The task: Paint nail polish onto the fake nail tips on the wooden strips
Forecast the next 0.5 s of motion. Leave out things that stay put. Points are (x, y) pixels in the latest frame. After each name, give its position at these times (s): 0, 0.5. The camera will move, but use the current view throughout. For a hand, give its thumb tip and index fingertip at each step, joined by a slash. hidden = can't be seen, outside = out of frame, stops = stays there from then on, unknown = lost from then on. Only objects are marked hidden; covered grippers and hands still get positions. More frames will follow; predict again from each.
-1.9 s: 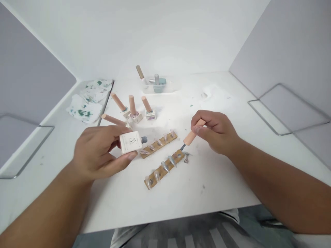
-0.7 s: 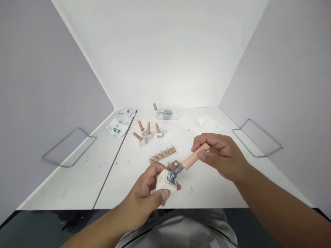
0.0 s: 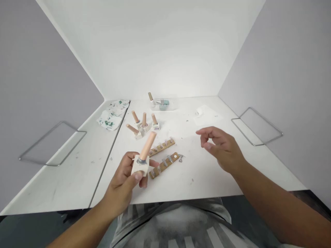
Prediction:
white square nail polish bottle: (140, 167) (112, 167)
peach polish cap with brush: (148, 145) (112, 151)
left hand: (143, 168)/(142, 161) (114, 168)/(110, 162)
right hand: (201, 143)/(196, 136) (185, 164)/(185, 163)

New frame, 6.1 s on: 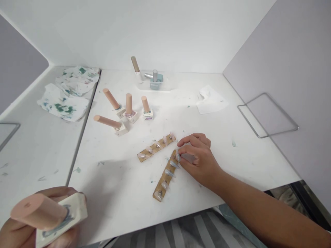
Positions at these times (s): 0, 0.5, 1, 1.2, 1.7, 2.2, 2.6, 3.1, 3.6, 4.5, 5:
white square nail polish bottle: hidden hidden hidden (91, 201) (165, 154) (157, 143) (142, 138) (142, 139) (140, 138) (143, 140) (143, 141)
peach polish cap with brush: hidden hidden hidden (93, 180) (204, 140) (214, 123) (189, 141) (186, 138) (188, 143) (188, 141) (189, 146)
right hand: (182, 156)/(180, 158) (182, 158)/(181, 157) (201, 163)/(195, 155) (216, 168)/(210, 156) (202, 151)/(191, 136) (215, 125)/(206, 123) (190, 139)/(188, 149) (186, 136)/(185, 146) (188, 141)/(187, 152) (187, 138)/(189, 151) (189, 143)/(191, 154)

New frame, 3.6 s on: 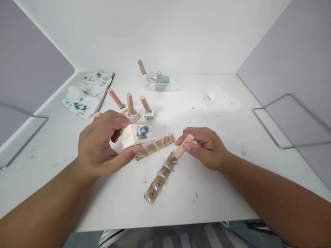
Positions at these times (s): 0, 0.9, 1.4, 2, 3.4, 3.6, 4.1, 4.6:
white square nail polish bottle: (133, 136) (136, 138) (136, 139) (136, 139) (136, 139) (135, 139) (138, 144) (140, 152)
peach polish cap with brush: (184, 146) (184, 144) (184, 149) (187, 141) (185, 136) (186, 135) (187, 143) (188, 140)
left hand: (138, 144)/(135, 126) (142, 148)/(135, 135) (142, 148)/(136, 135) (143, 148)/(138, 136) (141, 148)/(138, 133) (141, 148)/(138, 133) (143, 152)/(142, 137) (143, 158)/(145, 146)
right hand: (184, 143)/(182, 155) (183, 140)/(185, 154) (183, 145)/(186, 158) (185, 137)/(186, 151) (183, 135)/(181, 145) (185, 132)/(183, 144) (190, 144)/(179, 141) (194, 140)/(186, 136)

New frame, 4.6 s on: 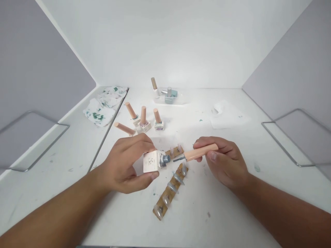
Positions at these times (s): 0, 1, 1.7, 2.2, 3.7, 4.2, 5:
white square nail polish bottle: (154, 161) (159, 171) (149, 158) (152, 155) (151, 154) (151, 154) (129, 160)
peach polish cap with brush: (200, 152) (189, 168) (198, 188) (187, 205) (188, 202) (193, 219) (205, 166)
left hand: (155, 168)/(159, 156) (160, 179)/(161, 167) (152, 168)/(152, 158) (154, 164)/(151, 153) (154, 164)/(150, 155) (155, 164)/(150, 153) (134, 173)/(136, 150)
right hand: (206, 152)/(198, 147) (194, 174)/(183, 163) (205, 192)/(200, 191) (189, 216)/(192, 206) (191, 210)/(193, 204) (196, 227)/(199, 220) (211, 172)/(201, 163)

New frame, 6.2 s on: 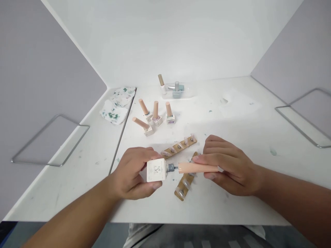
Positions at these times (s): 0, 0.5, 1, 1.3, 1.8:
white square nail polish bottle: (157, 170) (160, 175) (158, 171) (162, 170) (166, 170)
peach polish cap with brush: (198, 168) (197, 171) (208, 167) (212, 162) (217, 165)
left hand: (163, 186)/(166, 161) (162, 186)/(167, 163) (161, 179)/(166, 159) (160, 176)/(165, 163) (161, 169)/(164, 167)
right hand: (207, 175)/(195, 165) (207, 172)/(195, 168) (218, 171)/(202, 163) (220, 166)/(205, 156) (221, 169)/(216, 168)

